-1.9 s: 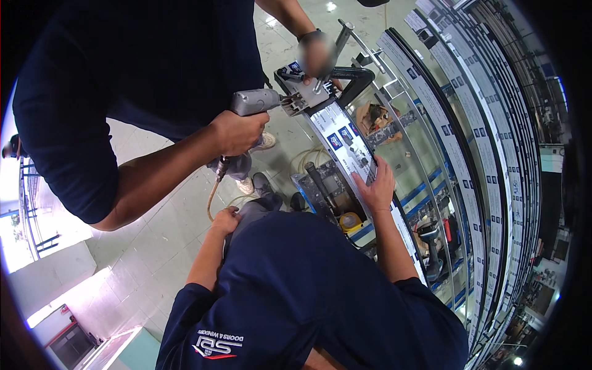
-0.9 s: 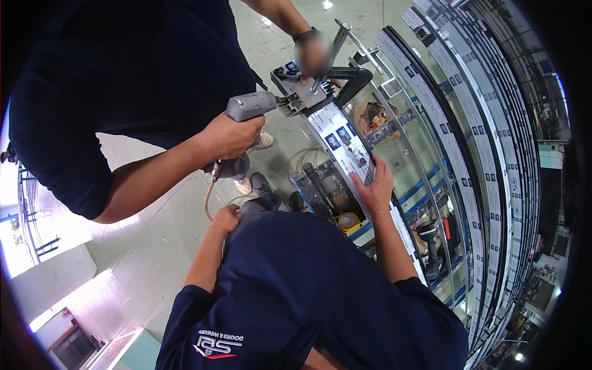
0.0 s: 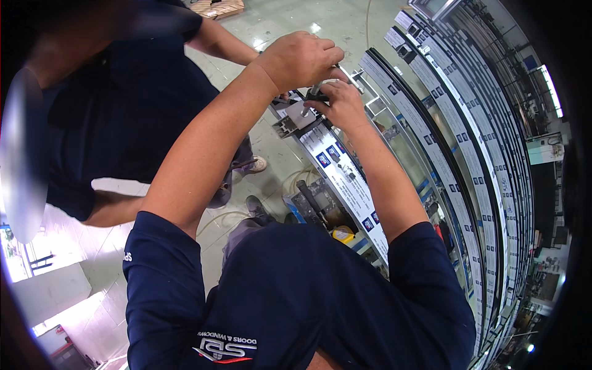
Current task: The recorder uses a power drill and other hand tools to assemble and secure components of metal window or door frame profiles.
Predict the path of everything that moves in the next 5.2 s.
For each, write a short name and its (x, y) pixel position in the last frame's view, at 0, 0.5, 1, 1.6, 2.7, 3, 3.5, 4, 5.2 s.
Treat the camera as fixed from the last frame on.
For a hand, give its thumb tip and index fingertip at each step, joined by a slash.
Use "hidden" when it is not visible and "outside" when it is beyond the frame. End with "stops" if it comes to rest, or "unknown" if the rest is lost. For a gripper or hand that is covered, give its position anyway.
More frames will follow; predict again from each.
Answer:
black C-clamp with steel screw: (319, 91) (316, 91) (313, 91) (315, 92) (333, 112) (328, 109) (319, 106) (327, 107) (333, 107)
left hand: (339, 76)/(331, 60) (351, 57)/(328, 62) (334, 75)/(337, 54) (358, 64)/(319, 60) (318, 89)/(337, 90) (314, 89)/(327, 86) (307, 89)/(320, 85) (318, 93)/(324, 94) (325, 97)/(330, 95)
right hand: (308, 105)/(321, 97) (305, 102)/(315, 93) (306, 106)/(318, 95) (306, 106)/(318, 95) (309, 145)/(299, 130) (319, 142)/(316, 121) (322, 148)/(325, 128) (315, 151)/(319, 133) (301, 207)/(303, 206)

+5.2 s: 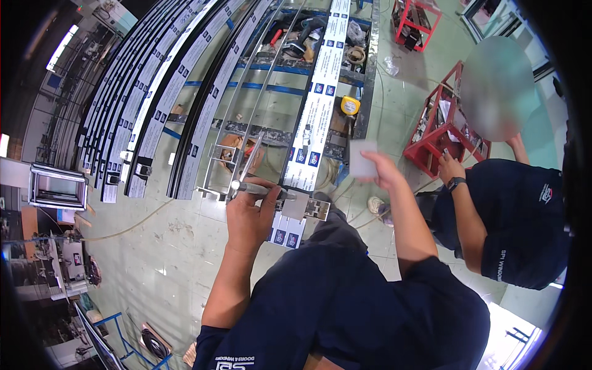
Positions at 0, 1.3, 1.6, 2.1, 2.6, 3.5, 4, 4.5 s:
black C-clamp with steel screw: (259, 187) (227, 206) (215, 231) (222, 277) (214, 291) (148, 276) (199, 304) (210, 304)
short black aluminium profile piece: (306, 206) (306, 206) (306, 206) (314, 201) (405, 210) (316, 171) stops
translucent white square pad: (363, 158) (344, 142) hidden hidden hidden hidden hidden hidden
greyish square pad: (294, 204) (343, 143) hidden hidden hidden hidden hidden hidden
left hand: (276, 189)/(271, 186) (209, 197)/(205, 194) (196, 232)/(194, 230) (210, 279)/(207, 278) (200, 294)/(198, 293) (119, 295)/(111, 289) (187, 304)/(185, 302) (195, 311)/(194, 310)
right hand: (363, 150)/(356, 152) (340, 154)/(353, 128) (322, 156)/(330, 131) (333, 211)/(341, 184) (427, 186)/(415, 185) (397, 183)/(389, 184) (373, 218)/(382, 210) (397, 262)/(407, 251)

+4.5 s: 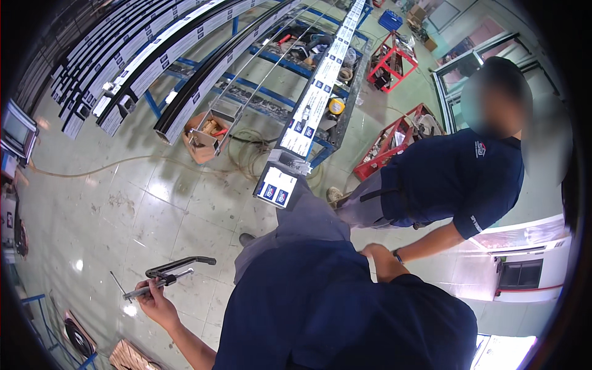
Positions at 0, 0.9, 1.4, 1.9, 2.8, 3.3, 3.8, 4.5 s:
black C-clamp with steel screw: (168, 275) (167, 280) (173, 157) (235, 53) (279, 20) (282, 32) (283, 41) (282, 33)
left hand: (149, 282)/(148, 282) (153, 289)/(152, 289) (124, 179)/(110, 167) (254, 26)/(248, 16) (275, 32)/(273, 32) (275, 39)/(276, 43) (275, 46)/(271, 50) (269, 62)/(269, 50)
right hand: (353, 251)/(361, 242) (331, 229)/(334, 224) (210, 228)/(190, 190) (198, 115)/(201, 111) (256, 97)/(253, 99) (258, 253)/(253, 254) (235, 271)/(232, 275) (251, 262)/(250, 267)

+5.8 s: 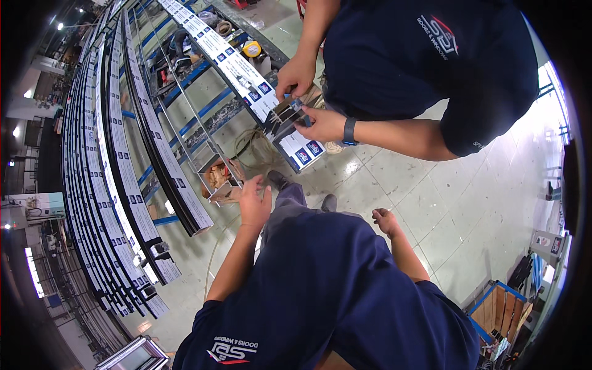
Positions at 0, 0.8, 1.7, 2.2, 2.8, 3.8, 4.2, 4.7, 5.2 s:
short black aluminium profile piece: (294, 111) (294, 111) (289, 116) (290, 115) (289, 117) (285, 121) (289, 119) (281, 124) (282, 120)
left hand: (269, 188)/(261, 176) (268, 166)/(250, 151) (282, 137)/(267, 119) (282, 139)/(266, 120) (282, 140)/(267, 119) (275, 146)/(262, 125) (282, 140)/(270, 117) (278, 144)/(265, 122) (271, 132)/(262, 110)
right hand: (372, 211)/(372, 213) (373, 212)/(374, 214) (376, 216)/(377, 219) (372, 209)/(374, 211) (371, 203)/(373, 206) (370, 202)/(371, 205) (347, 176)/(354, 165) (333, 143)/(336, 134) (304, 157)/(319, 145)

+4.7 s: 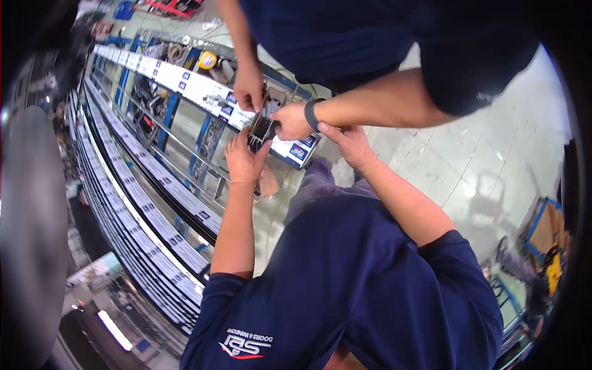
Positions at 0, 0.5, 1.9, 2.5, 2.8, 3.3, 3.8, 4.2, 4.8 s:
short black aluminium profile piece: (262, 126) (251, 124) (244, 115) (258, 121) (260, 127) (303, 133) (294, 142) (283, 141) (294, 130)
left hand: (270, 144)/(248, 128) (258, 136)/(240, 119) (247, 133)/(235, 116) (260, 139)/(243, 124) (263, 144)/(244, 131) (273, 149)/(260, 131) (276, 163)/(264, 144) (271, 167)/(261, 150) (272, 149)/(253, 133)
right hand: (317, 128)/(320, 113) (299, 149)/(312, 127) (298, 146)/(296, 142) (296, 148)/(318, 130) (283, 137)/(298, 115) (303, 115)/(305, 117) (293, 115)/(300, 124) (282, 113)/(288, 120) (280, 126)/(279, 90)

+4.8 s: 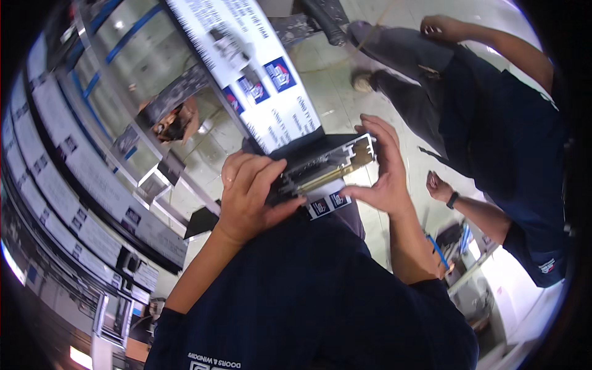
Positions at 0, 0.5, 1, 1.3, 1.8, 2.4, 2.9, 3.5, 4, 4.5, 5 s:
short black aluminium profile piece: (324, 166) (312, 164) (423, 91) outside hidden hidden hidden hidden hidden hidden hidden
teal cordless drill: hidden hidden hidden hidden hidden hidden hidden hidden hidden outside (290, 318)
left hand: (298, 198)/(283, 162) (291, 182)/(269, 156) (301, 170)/(273, 145) (300, 163)/(276, 147) (279, 214)/(245, 188) (228, 220)/(195, 205) (202, 177)/(181, 155) (201, 175)/(176, 157) (181, 176)/(129, 167) outside/(69, 354) (293, 310)/(276, 308)
right hand: (340, 194)/(360, 125) (336, 162)/(341, 125) (416, 109)/(420, 67) outside/(374, 4) unknown

